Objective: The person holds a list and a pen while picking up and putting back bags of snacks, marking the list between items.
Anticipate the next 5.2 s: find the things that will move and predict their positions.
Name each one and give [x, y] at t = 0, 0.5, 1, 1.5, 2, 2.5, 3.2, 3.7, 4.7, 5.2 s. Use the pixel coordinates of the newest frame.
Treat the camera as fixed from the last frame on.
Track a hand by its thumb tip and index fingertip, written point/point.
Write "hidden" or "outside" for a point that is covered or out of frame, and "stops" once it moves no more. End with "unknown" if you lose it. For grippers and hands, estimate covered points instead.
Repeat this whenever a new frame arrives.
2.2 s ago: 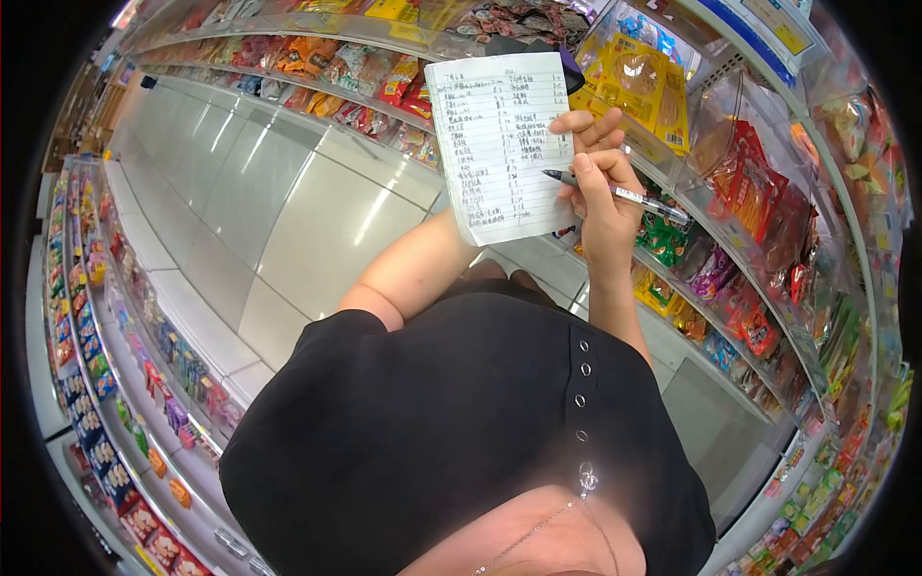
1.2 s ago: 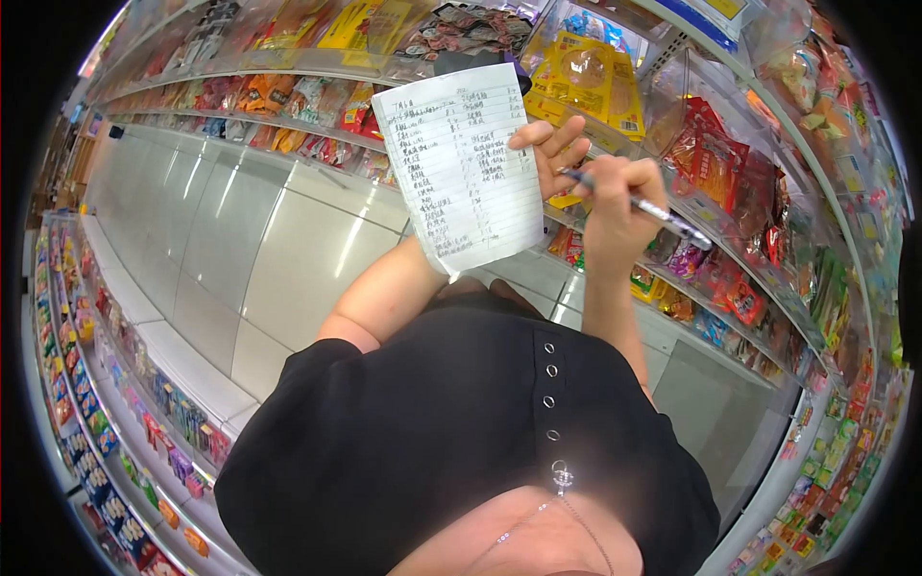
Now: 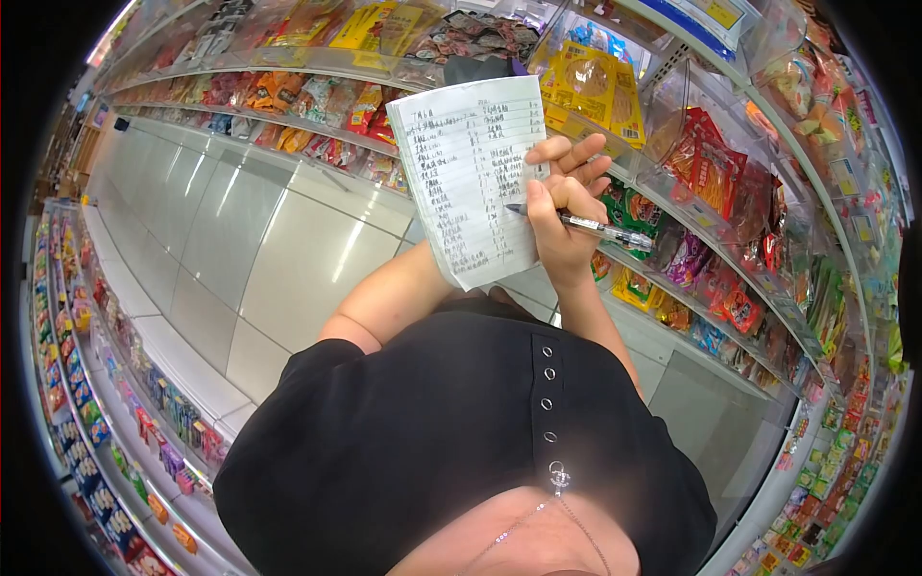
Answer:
handwritten paper list: [471, 180] [467, 182] [463, 181] [463, 176] [462, 174] [470, 164] stops
pen: [581, 223] [578, 221] [573, 212] [577, 206] [575, 204] [575, 204] [578, 193] [600, 193] stops
left hand: [527, 143]/[567, 153] [517, 138]/[548, 157] [517, 136]/[555, 144] [521, 136]/[563, 139] [523, 136]/[561, 139] [521, 169]/[546, 140] [520, 140]/[536, 151] [518, 123]/[527, 143] [512, 114]/[521, 144] [508, 116]/[517, 150]
right hand: [534, 185]/[549, 215] [531, 183]/[546, 213] [530, 178]/[543, 207] [531, 171]/[541, 199] [530, 172]/[541, 200] [530, 178]/[535, 194] [530, 173]/[539, 195] [558, 160]/[564, 188] [565, 158]/[570, 186] [566, 161]/[571, 190]

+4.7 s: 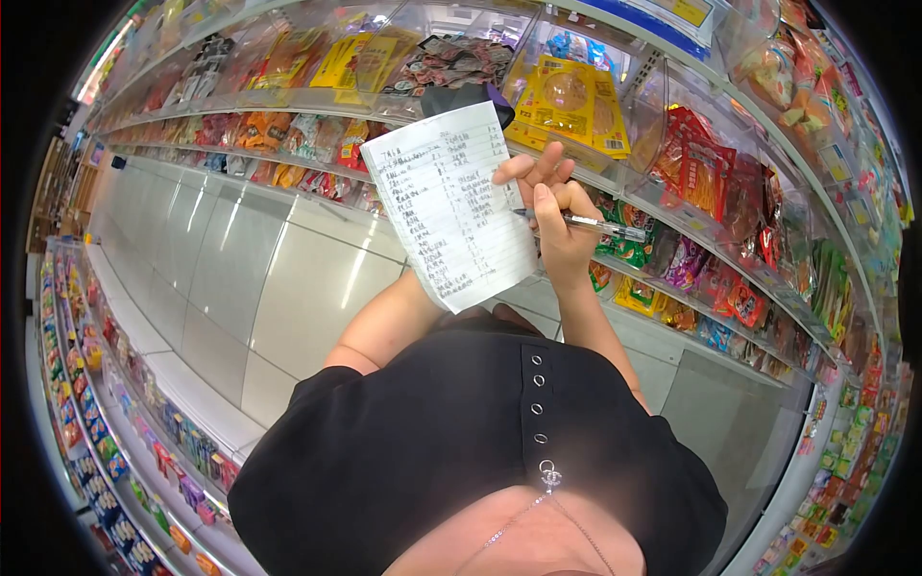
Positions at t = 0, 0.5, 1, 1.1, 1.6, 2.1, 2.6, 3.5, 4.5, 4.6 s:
handwritten paper list: [454, 204] [449, 207] [452, 207] [452, 207] [471, 213] [529, 211] [611, 287] [647, 304] [677, 381] [688, 414]
pen: [581, 222] [580, 222] [589, 223] [607, 227] [564, 264] [590, 281] [635, 336] [657, 367] [669, 431] [684, 456]
purple and gray cloth: [465, 98] [465, 98] [465, 98] [465, 98] [465, 98] [465, 98] [465, 98] [465, 98] [565, 157] [697, 282]
left hand: [484, 150]/[494, 181] [479, 153]/[490, 188] [483, 148]/[495, 185] [485, 150]/[496, 186] [517, 168]/[533, 197] [492, 194]/[506, 191] [534, 157]/[541, 176] outside [570, 105]/[571, 103] [716, 248]/[713, 245]
right hand: [539, 189]/[547, 216] [541, 191]/[550, 219] [555, 194]/[558, 217] [578, 193]/[574, 213] [527, 241]/[523, 242] [568, 243]/[561, 236] [631, 304]/[627, 293] [660, 328]/[659, 320] [684, 402]/[682, 394] [696, 433]/[696, 419]

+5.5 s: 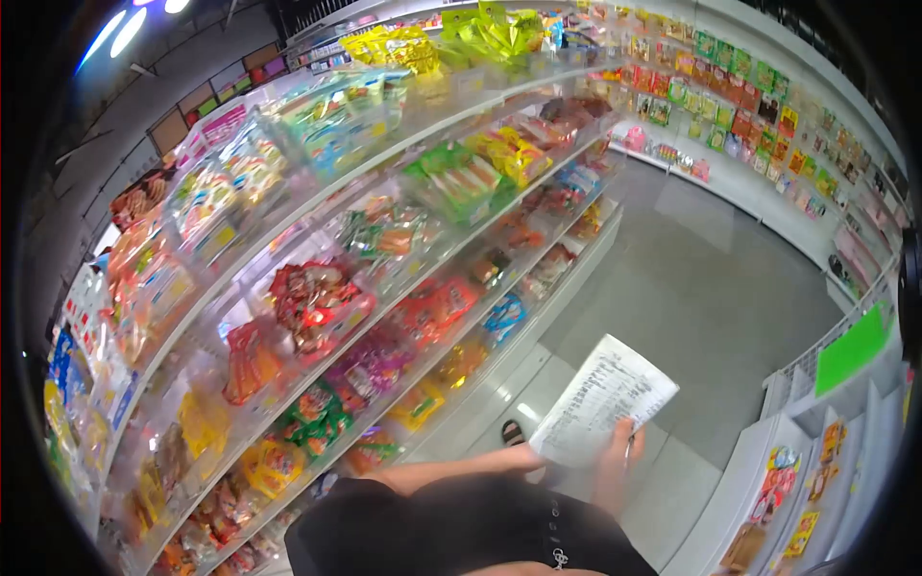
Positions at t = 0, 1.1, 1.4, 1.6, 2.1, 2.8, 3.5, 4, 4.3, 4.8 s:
handwritten paper list: [602, 403] [575, 198] [579, 191] [577, 184] [563, 171] [548, 194] [548, 213] [525, 270] [559, 259] [542, 244]
pen: [630, 448] [615, 204] [614, 193] [611, 185] [573, 152] [570, 185] [575, 196] [553, 203] [540, 207] [521, 213]
yellow cheese ring snack bag: [377, 48] [392, 72] [396, 71] [407, 64] [486, 73] [492, 175] [520, 196] [584, 216] [561, 214] [499, 216]
left hand: [581, 424]/[592, 425] [404, 58]/[365, 53] [403, 61]/[369, 57] [413, 48]/[390, 50] [468, 43]/[442, 30] [481, 171]/[442, 170] [496, 183]/[450, 173] [564, 179]/[556, 181] [516, 175]/[514, 162] [443, 192]/[451, 189]
right hand: [624, 419]/[624, 406] [594, 193]/[584, 198] [594, 184]/[586, 188] [589, 178]/[581, 181] [572, 162]/[549, 150] [567, 195]/[547, 190] [560, 207]/[534, 193] [555, 232]/[545, 235] [548, 252]/[548, 259] [517, 230]/[508, 243]

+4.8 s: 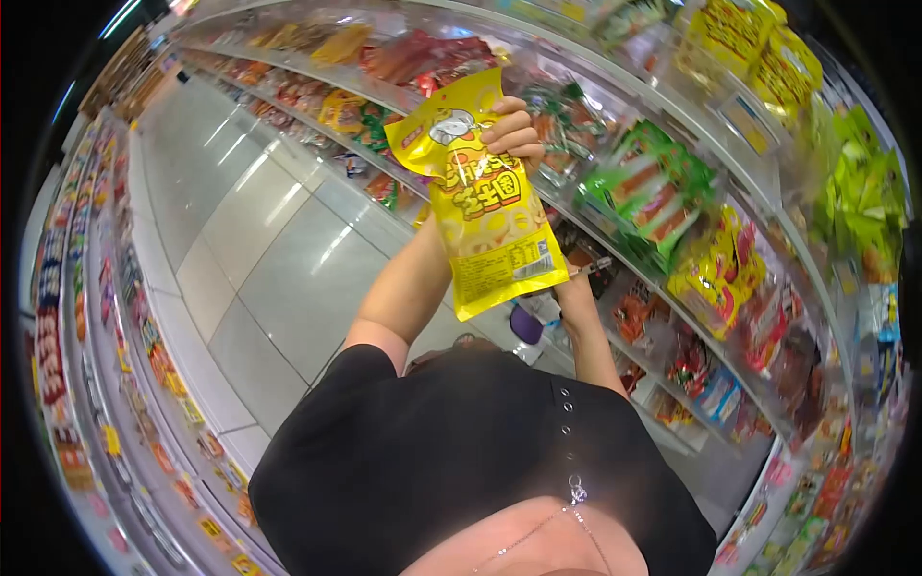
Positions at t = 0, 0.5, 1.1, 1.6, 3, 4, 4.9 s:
handwritten paper list: [540, 304] [554, 318] [558, 322] [556, 324] [556, 330] [572, 324] [572, 328]
pen: [586, 269] [599, 295] [591, 310] [585, 309] [585, 311] [603, 309] [605, 317]
purple and gray cloth: [526, 325] [551, 352] [547, 345] [543, 345] [540, 348] [553, 333] [563, 343]
yellow cheese ring snack bag: [480, 194] [511, 203] [539, 203] [535, 217] [534, 221] [543, 215] [562, 221]
left hand: [495, 110]/[500, 117] [530, 129]/[561, 125] [479, 149]/[506, 151] [472, 154]/[506, 160] [502, 175]/[506, 184] [511, 181]/[516, 182] [519, 165]/[534, 174]
right hand: [551, 262]/[537, 254] [564, 279]/[558, 263] [570, 288]/[572, 270] [565, 292]/[565, 275] [567, 291]/[563, 277] [580, 289]/[580, 272] [585, 297]/[584, 282]

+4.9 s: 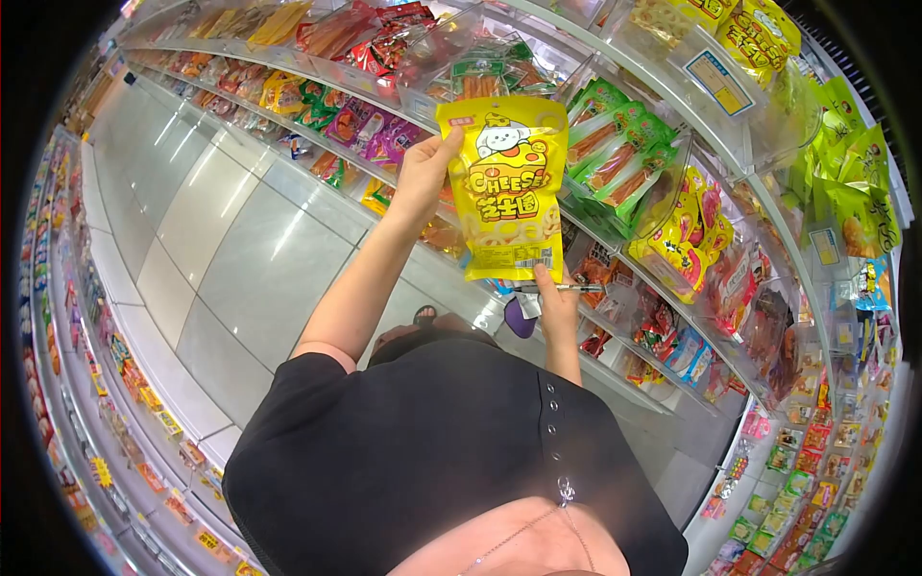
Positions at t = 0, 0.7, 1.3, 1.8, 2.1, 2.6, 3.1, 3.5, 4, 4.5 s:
handwritten paper list: [527, 301] [524, 305] [548, 310] [597, 264] [634, 303] [643, 325] [656, 328] [656, 323] [646, 326] [640, 327]
pen: [562, 288] [564, 285] [580, 275] [635, 311] [656, 354] hidden hidden hidden hidden hidden
purple and gray cloth: [519, 318] [511, 313] [542, 333] hidden hidden hidden hidden [615, 380] [606, 386] [596, 387]
yellow cheese ring snack bag: [509, 189] [494, 182] [507, 166] hidden outside [729, 18] stops
left hand: [458, 132]/[475, 140] [426, 114]/[450, 114] [550, 125]/[591, 149] unknown
right hand: [539, 268]/[538, 252] [530, 269]/[528, 254] [553, 260]/[537, 247] [606, 294]/[597, 291] [635, 329]/[629, 324] [646, 349]/[637, 345] [659, 351]/[650, 348] [656, 348]/[648, 344] [643, 351]/[637, 346] [637, 353]/[630, 348]

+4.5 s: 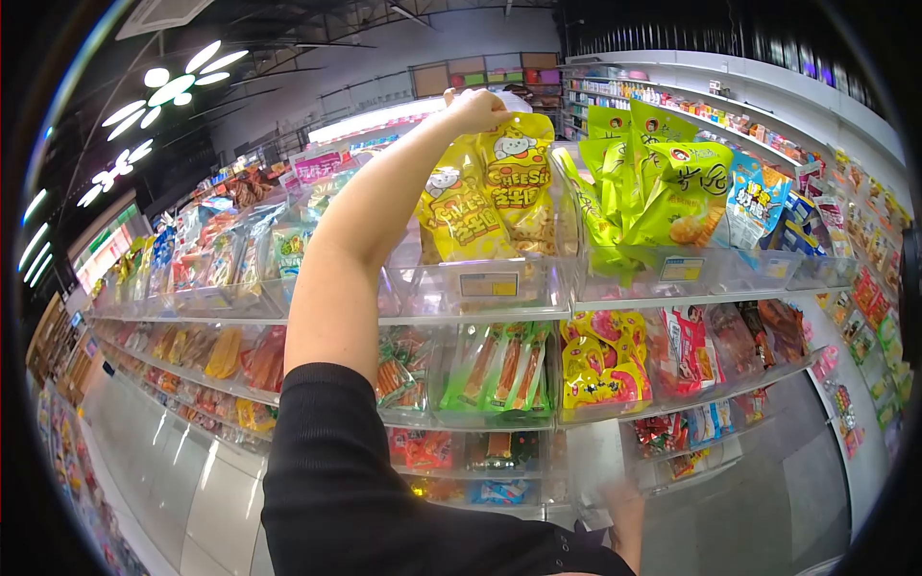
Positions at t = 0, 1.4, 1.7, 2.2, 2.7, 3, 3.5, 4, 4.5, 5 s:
handwritten paper list: [596, 469] [557, 484] [556, 483] [553, 483] [551, 482] [552, 483] [558, 486] [545, 487] [550, 489] [565, 487]
yellow cheese ring snack bag: [464, 209] [436, 189] [437, 186] [444, 186] [441, 186] [439, 186] [429, 173] [412, 176] stops
left hand: [514, 119]/[504, 117] [474, 251]/[481, 248] [478, 245]/[488, 240] [491, 249]/[510, 229] [490, 250]/[504, 236] [493, 250]/[501, 248] [447, 255]/[461, 242] [400, 259]/[426, 263] stops
right hand: [607, 488]/[600, 488] [570, 498]/[565, 498] [568, 499]/[563, 500] [564, 501]/[559, 502] [563, 500]/[557, 500] [565, 500]/[559, 500] [569, 504]/[563, 504] [556, 504]/[552, 504] [562, 507]/[556, 508] [577, 506]/[572, 508]

